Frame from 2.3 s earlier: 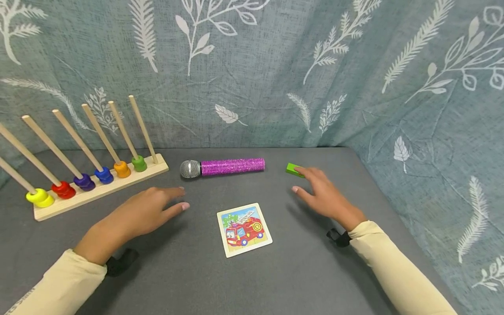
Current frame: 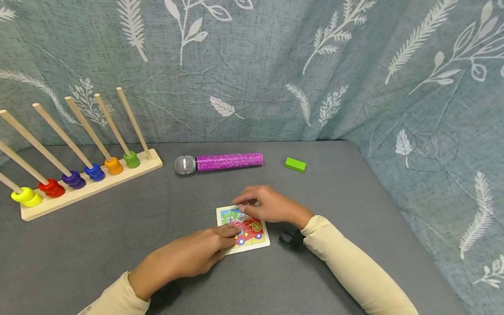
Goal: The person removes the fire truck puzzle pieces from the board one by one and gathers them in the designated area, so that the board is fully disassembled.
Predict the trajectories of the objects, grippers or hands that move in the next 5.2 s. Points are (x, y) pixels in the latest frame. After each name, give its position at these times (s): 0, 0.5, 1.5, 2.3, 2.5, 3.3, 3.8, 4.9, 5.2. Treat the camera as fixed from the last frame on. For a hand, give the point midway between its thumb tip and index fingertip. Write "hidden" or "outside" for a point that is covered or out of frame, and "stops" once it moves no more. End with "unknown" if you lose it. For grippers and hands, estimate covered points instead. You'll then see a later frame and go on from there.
blue and green treetop puzzle piece: (226, 215) (226, 212) (226, 212) (226, 211) (227, 211) (249, 204) (258, 195) (270, 191) (270, 191)
right hand: (228, 205) (220, 208) (219, 207) (218, 205) (219, 204) (239, 197) (249, 187) (261, 182) (256, 184)

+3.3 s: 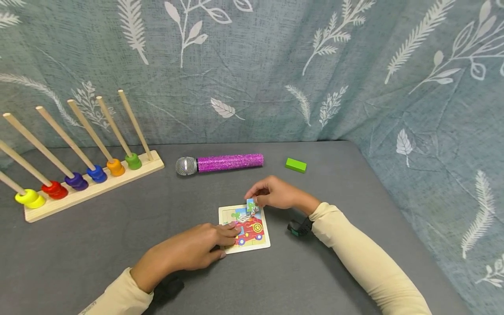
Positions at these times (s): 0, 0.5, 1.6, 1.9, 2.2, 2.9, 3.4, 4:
blue and green treetop puzzle piece: (251, 206) (260, 197) (272, 193) stops
right hand: (241, 198) (250, 189) (262, 184) (257, 186) (249, 191) (231, 207) (228, 209) (225, 209)

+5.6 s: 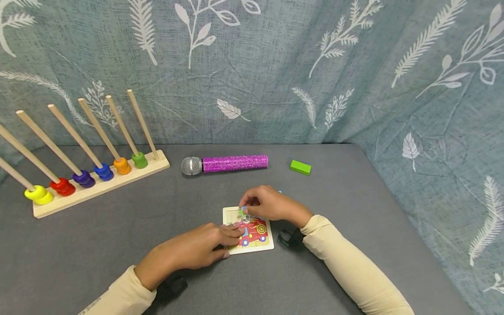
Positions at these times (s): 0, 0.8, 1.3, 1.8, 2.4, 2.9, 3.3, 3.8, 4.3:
tree and ladder puzzle piece: (243, 213) (248, 210) (258, 206) (269, 200) (280, 193) (286, 194) (289, 196) (290, 194) (293, 193)
right hand: (234, 209) (237, 205) (247, 199) (256, 194) (267, 187) (274, 188) stops

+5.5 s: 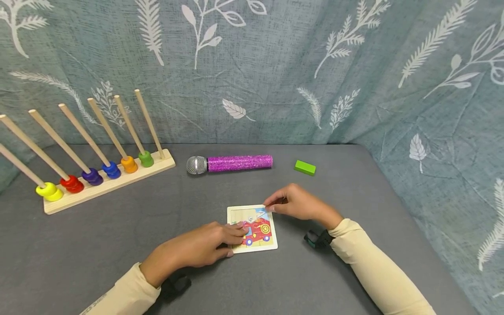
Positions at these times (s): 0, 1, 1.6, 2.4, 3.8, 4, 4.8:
sky and ladder tip puzzle piece: (262, 214) (263, 216) (264, 216) (262, 213) (271, 209) (276, 206) (292, 200)
right hand: (257, 206) (250, 212) (247, 208) (244, 203) (258, 202) (263, 199) (279, 193)

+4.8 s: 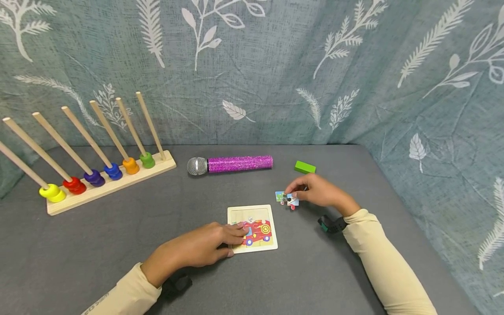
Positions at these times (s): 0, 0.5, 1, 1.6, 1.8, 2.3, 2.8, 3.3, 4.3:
sky and ladder tip puzzle piece: (292, 200) (301, 199) (310, 197) stops
right hand: (279, 193) (288, 192) (297, 190) (298, 188) (298, 186) (294, 186) (279, 192) (258, 205) (235, 217)

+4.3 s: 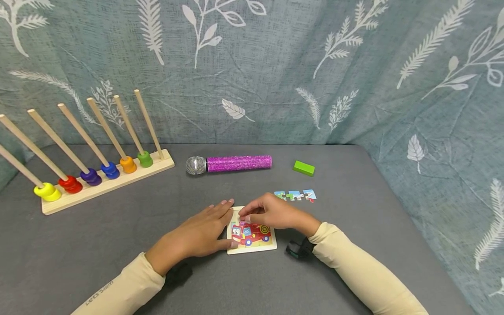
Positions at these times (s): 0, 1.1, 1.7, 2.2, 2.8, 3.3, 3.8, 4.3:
red truck cab puzzle piece: (236, 230) (237, 229) (237, 229) (248, 227) (265, 213) (279, 208) (283, 212) (283, 213)
right hand: (234, 216) (232, 219) (228, 221) (238, 218) (254, 206) (269, 203) (272, 206) (272, 206)

